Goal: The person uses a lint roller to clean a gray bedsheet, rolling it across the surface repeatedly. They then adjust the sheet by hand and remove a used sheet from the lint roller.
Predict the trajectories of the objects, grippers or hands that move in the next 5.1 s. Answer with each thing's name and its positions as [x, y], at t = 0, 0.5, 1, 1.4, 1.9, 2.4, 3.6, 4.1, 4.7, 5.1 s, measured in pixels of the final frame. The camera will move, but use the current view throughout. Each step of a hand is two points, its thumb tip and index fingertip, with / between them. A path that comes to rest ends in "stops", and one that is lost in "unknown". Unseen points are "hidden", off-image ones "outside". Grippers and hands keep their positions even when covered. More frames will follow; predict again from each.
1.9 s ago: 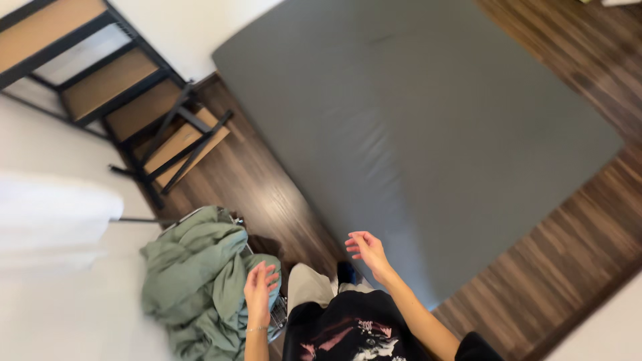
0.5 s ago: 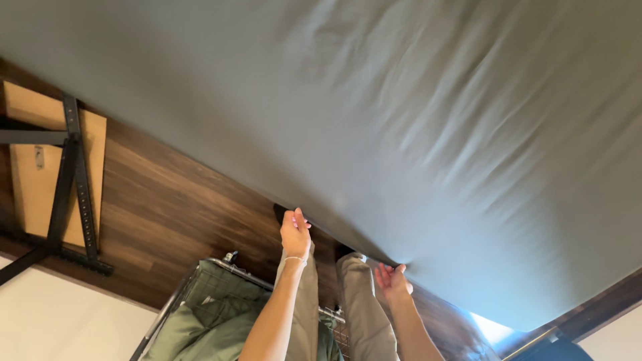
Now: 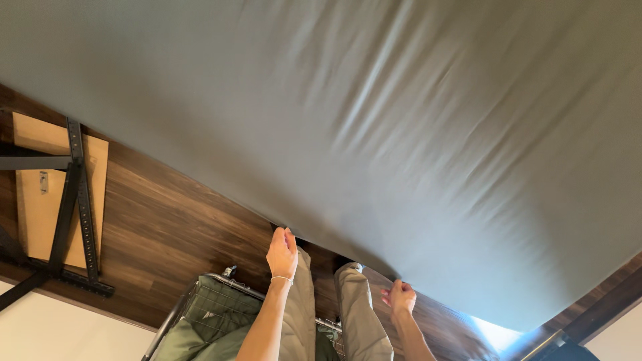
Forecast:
gray fitted bedsheet on mattress: [401, 100] [385, 85] [385, 85] [385, 85] [385, 85] [385, 85] [385, 85] [385, 85] [465, 147] [455, 141]
left hand: [290, 229]/[288, 240] [294, 223]/[295, 227] [309, 312]/[310, 303] outside outside outside outside outside [537, 243]/[520, 259] [525, 254]/[511, 245]
right hand: [397, 275]/[391, 278] [396, 285]/[393, 285] [405, 308]/[401, 310] [582, 330]/[554, 318] outside outside outside outside [547, 160]/[556, 155] [565, 147]/[546, 152]

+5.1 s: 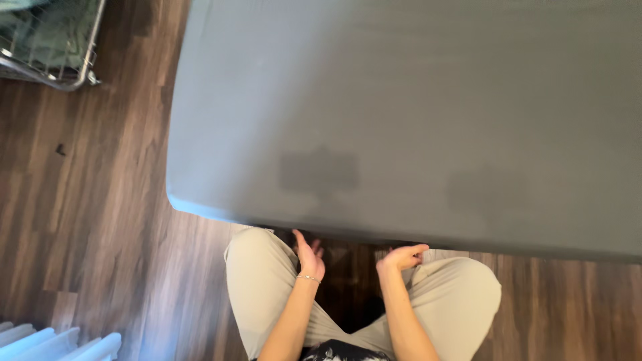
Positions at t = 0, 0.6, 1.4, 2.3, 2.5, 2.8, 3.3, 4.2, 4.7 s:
gray fitted bedsheet on mattress: [401, 110] [396, 126] [411, 72] [408, 126] [406, 124] [390, 134] [380, 150] [387, 145] [386, 143]
left hand: [292, 232]/[301, 231] [295, 224]/[321, 222] [314, 220]/[324, 218] [288, 224]/[298, 224] [287, 228]/[297, 228] [285, 232]/[296, 234] [303, 226]/[308, 225] [290, 227]/[310, 228] [290, 233]/[309, 225]
right hand: [430, 242]/[419, 242] [415, 227]/[402, 233] [417, 227]/[406, 229] [426, 247]/[408, 244] [442, 245]/[424, 240] [469, 265]/[443, 257] [462, 243]/[457, 238] [520, 260]/[486, 221] [482, 240]/[464, 229]

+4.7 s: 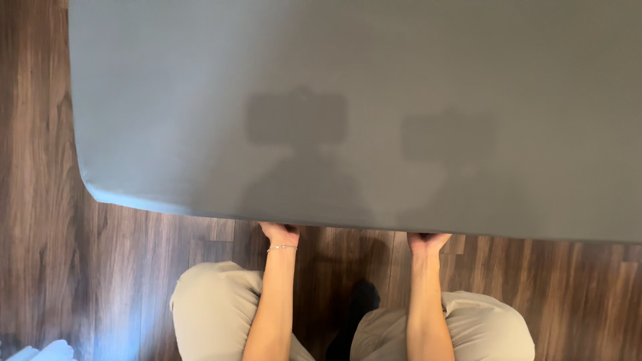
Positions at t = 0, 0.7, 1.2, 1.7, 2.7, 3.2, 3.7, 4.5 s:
gray fitted bedsheet on mattress: [356, 105] outside stops
left hand: [254, 206]/[277, 198] [305, 190]/[273, 155] outside/[502, 336] unknown
right hand: [454, 207]/[437, 196] [441, 230]/[418, 226] [513, 360]/[480, 309] unknown

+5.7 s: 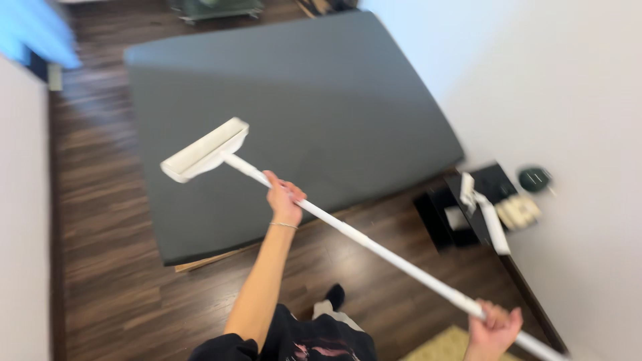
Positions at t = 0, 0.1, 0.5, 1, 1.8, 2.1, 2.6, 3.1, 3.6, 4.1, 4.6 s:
white long-handled lint roller: [208, 151] [208, 134] [228, 105] [315, 121] [322, 138] [321, 141] [323, 142] [308, 161] [309, 165] [307, 170] [308, 173]
left hand: [261, 171]/[279, 183] [269, 165]/[285, 185] [286, 155]/[302, 176] [308, 180]/[310, 202] [313, 189]/[310, 209] [313, 192]/[310, 211] [313, 195]/[310, 214] [310, 183]/[318, 206] stops
right hand: [523, 304]/[504, 324] [482, 274]/[472, 288] [401, 236]/[397, 241] [432, 143]/[436, 117] [425, 162]/[440, 143] [430, 166]/[446, 147] [430, 166]/[447, 158] [414, 177]/[425, 156] [410, 185]/[427, 172] [409, 186]/[424, 168] [417, 189]/[416, 177]

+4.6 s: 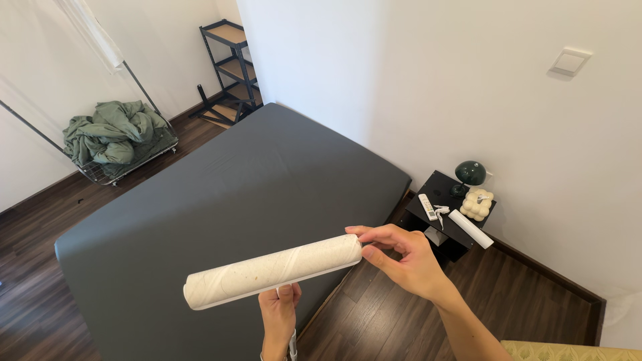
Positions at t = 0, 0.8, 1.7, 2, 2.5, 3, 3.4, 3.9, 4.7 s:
white long-handled lint roller: [274, 272] [278, 273] [278, 277] [274, 276] [275, 273] [279, 272] [281, 266] [283, 262] [300, 243]
left hand: [283, 283]/[298, 296] [289, 284]/[298, 303] [295, 287]/[298, 303] [291, 285]/[296, 302] [289, 282]/[296, 305] [295, 279]/[299, 296] [294, 276]/[296, 301] [294, 273]/[299, 297] [307, 264]/[308, 287]
right hand: [366, 251]/[360, 240] [367, 238]/[365, 237] [365, 243]/[366, 235] [367, 239]/[366, 236] [365, 245]/[365, 219] [363, 238]/[364, 233] [371, 235]/[370, 233] [378, 235]/[373, 233] [382, 234]/[381, 235]

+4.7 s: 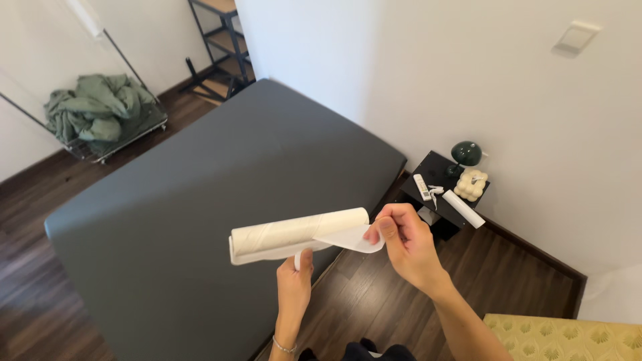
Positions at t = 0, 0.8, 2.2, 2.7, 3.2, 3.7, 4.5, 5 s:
white long-handled lint roller: [299, 236] [306, 236] [318, 236] [321, 234] [326, 235] [324, 235] [323, 237] [318, 244]
used white adhesive lint sheet: [353, 239] [343, 247] [340, 245] [329, 249] [323, 249] [327, 256] [352, 247] [406, 257]
left hand: [306, 257]/[307, 279] [316, 249]/[318, 278] [325, 249]/[321, 279] [330, 254]/[332, 276] [332, 253]/[333, 276] [329, 256]/[336, 258] [329, 252]/[324, 282] [321, 257]/[313, 287]
right hand: [382, 227]/[381, 228] [347, 268]/[350, 232] [383, 229]/[382, 236] [340, 267]/[342, 239] [344, 263]/[335, 246] [347, 272]/[345, 259] [364, 261]/[373, 257] [409, 244]/[420, 253]

